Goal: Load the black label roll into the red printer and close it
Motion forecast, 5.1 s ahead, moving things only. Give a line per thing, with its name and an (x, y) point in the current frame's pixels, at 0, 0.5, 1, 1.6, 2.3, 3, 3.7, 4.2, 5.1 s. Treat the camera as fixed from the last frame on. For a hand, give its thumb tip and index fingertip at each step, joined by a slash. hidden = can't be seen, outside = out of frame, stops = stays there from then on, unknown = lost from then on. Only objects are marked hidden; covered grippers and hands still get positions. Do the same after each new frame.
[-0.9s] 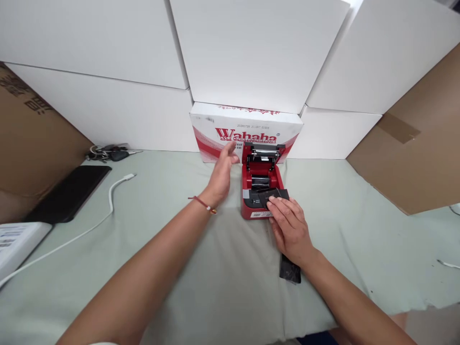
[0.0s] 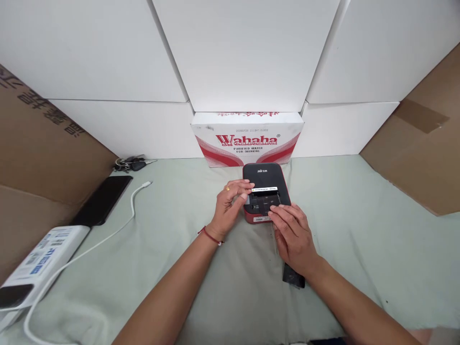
black label roll: hidden hidden (259, 184) (265, 190) (326, 215) (327, 236) stops
black label roll: (293, 275) (293, 275) (293, 275) (293, 275) (293, 275) (283, 215) (263, 181) (260, 186) hidden
left hand: (247, 191)/(252, 194) (245, 199)/(236, 161) (249, 197)/(239, 166) (248, 198)/(245, 170) (247, 196)/(245, 169) (247, 194)/(246, 168) (248, 195)/(247, 168) (247, 195)/(246, 169) (232, 179)/(247, 186)
right hand: (279, 225)/(266, 211) (279, 226)/(265, 211) (275, 219)/(264, 212) (268, 184)/(262, 178) (320, 201)/(316, 200) (291, 209)/(280, 200) (263, 183)/(260, 177) (275, 220)/(262, 206) (277, 221)/(261, 206)

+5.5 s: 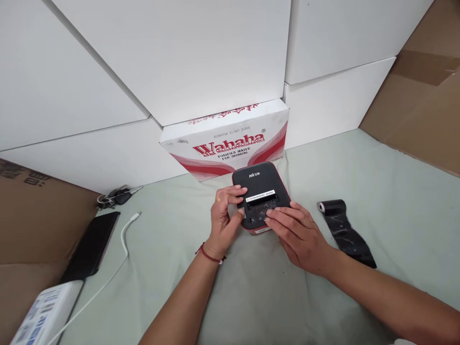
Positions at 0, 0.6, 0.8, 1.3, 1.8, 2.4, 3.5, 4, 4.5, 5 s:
black label roll: (340, 225) (340, 225) (340, 225) (340, 225) (340, 225) (340, 225) (269, 204) (258, 188) (249, 199) (256, 195)
black label roll: hidden hidden hidden (261, 194) (262, 191) (302, 239) (291, 271) stops
left hand: (244, 207)/(243, 203) (245, 208)/(228, 170) (246, 207)/(234, 171) (246, 205)/(238, 173) (246, 204)/(241, 173) (244, 204)/(240, 171) (245, 205)/(240, 172) (245, 205)/(241, 171) (244, 204)/(239, 173) (216, 151)/(228, 146)
right hand: (283, 228)/(262, 218) (277, 170)/(262, 164) (257, 161)/(249, 177) (243, 161)/(256, 168) (266, 191)/(264, 185) (305, 217)/(305, 211) (269, 192)/(263, 188) (257, 185)/(252, 179) (279, 230)/(257, 221) (285, 230)/(265, 218)

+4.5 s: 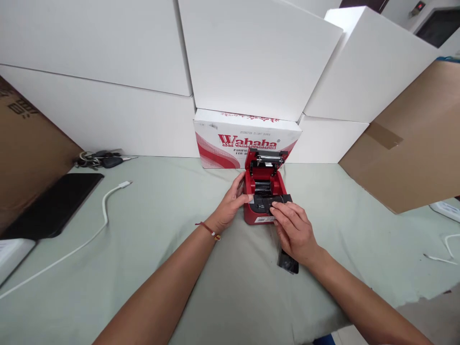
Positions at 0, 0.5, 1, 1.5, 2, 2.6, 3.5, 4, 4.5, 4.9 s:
black label roll: (263, 189) (268, 188) hidden hidden hidden (262, 189) (308, 208) (308, 254) stops
black label roll: (288, 260) (288, 260) (288, 260) (288, 260) (288, 260) (288, 260) (288, 260) (286, 238) (263, 200) (254, 191)
left hand: (253, 195)/(248, 170) (245, 144)/(249, 144) (240, 178)/(256, 185) (252, 189)/(254, 196) (255, 195)/(244, 166) (256, 196)/(249, 169) stops
right hand: (279, 222)/(268, 207) (282, 223)/(276, 206) (284, 223)/(275, 206) (284, 223)/(273, 207) (284, 222)/(275, 207) (284, 215)/(273, 210) (310, 191)/(308, 186) (296, 226)/(289, 219) (279, 186)/(272, 184) (267, 185)/(262, 181)

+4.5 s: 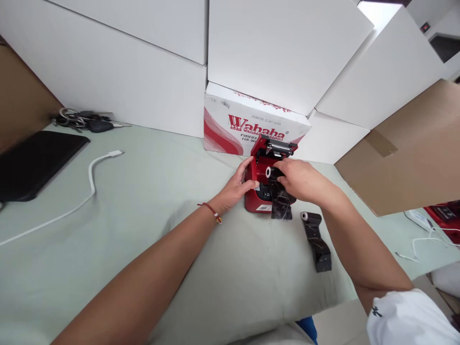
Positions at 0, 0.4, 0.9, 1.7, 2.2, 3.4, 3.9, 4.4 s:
red and black label printer: (266, 179) (266, 181) (268, 177) (276, 178) (275, 177) (267, 179) stops
black label roll: (278, 185) (265, 177) (267, 178) (278, 175) hidden (281, 170) (270, 177) (310, 217)
left hand: (259, 182)/(254, 157) (259, 182)/(255, 158) (259, 181)/(253, 158) (256, 130)/(264, 143) (254, 171)/(263, 181) (259, 185)/(252, 156) stops
right hand: (283, 177)/(275, 174) (269, 175)/(263, 171) (280, 209)/(277, 194) (286, 211)/(281, 195) (286, 213)/(282, 195) (289, 192)/(281, 196) (268, 181)/(263, 175) (305, 210)/(297, 206)

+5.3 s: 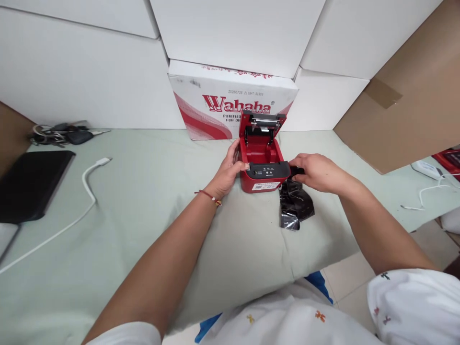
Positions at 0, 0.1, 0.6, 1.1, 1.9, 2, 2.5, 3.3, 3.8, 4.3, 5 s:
black label roll: (298, 185) (297, 184) (263, 160) (253, 157) (275, 150) (277, 152) (275, 153) (271, 153) (260, 159) (270, 153) (315, 202)
black label roll: (289, 216) (289, 216) (289, 216) (289, 216) (289, 216) (289, 216) (289, 216) (289, 216) (289, 216) (289, 216) (291, 201)
left hand: (250, 163)/(245, 136) (249, 164)/(244, 136) (249, 164)/(244, 137) (249, 164)/(243, 136) (238, 113)/(242, 109) (236, 118)/(247, 120) (245, 158)/(255, 161) (249, 164)/(236, 132) (247, 161)/(233, 132) (247, 161)/(240, 138) (247, 161)/(244, 138)
right hand: (297, 175)/(288, 170) (299, 174)/(289, 168) (262, 153)/(258, 154) (257, 156)/(250, 155) (275, 194)/(260, 179) (277, 194)/(261, 182) (280, 193)/(268, 185) (281, 192)/(270, 193) (267, 152)/(259, 151) (273, 151)/(268, 146) (288, 185)/(281, 181)

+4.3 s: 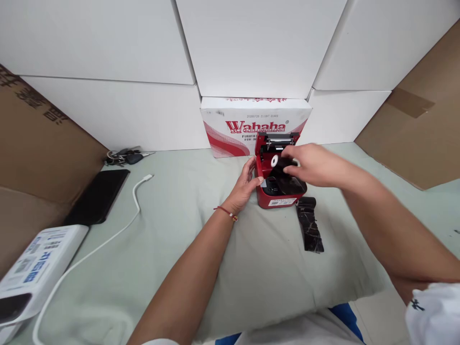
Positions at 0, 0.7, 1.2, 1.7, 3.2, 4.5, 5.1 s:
black label roll: (285, 171) (337, 221) stops
black label roll: (309, 220) (308, 218) (290, 180) (274, 173) hidden (278, 173) (319, 196)
left hand: (262, 177)/(257, 156) (262, 177)/(260, 156) (263, 177)/(259, 156) (263, 177)/(260, 156) (266, 173)/(275, 173) (268, 181)/(259, 152) (267, 178)/(259, 154)
right hand: (288, 168)/(283, 163) (305, 201)/(297, 196) (291, 169)/(282, 167) (268, 172)/(267, 167) (301, 202)/(291, 191) (281, 172)/(274, 170) (315, 185)/(311, 185)

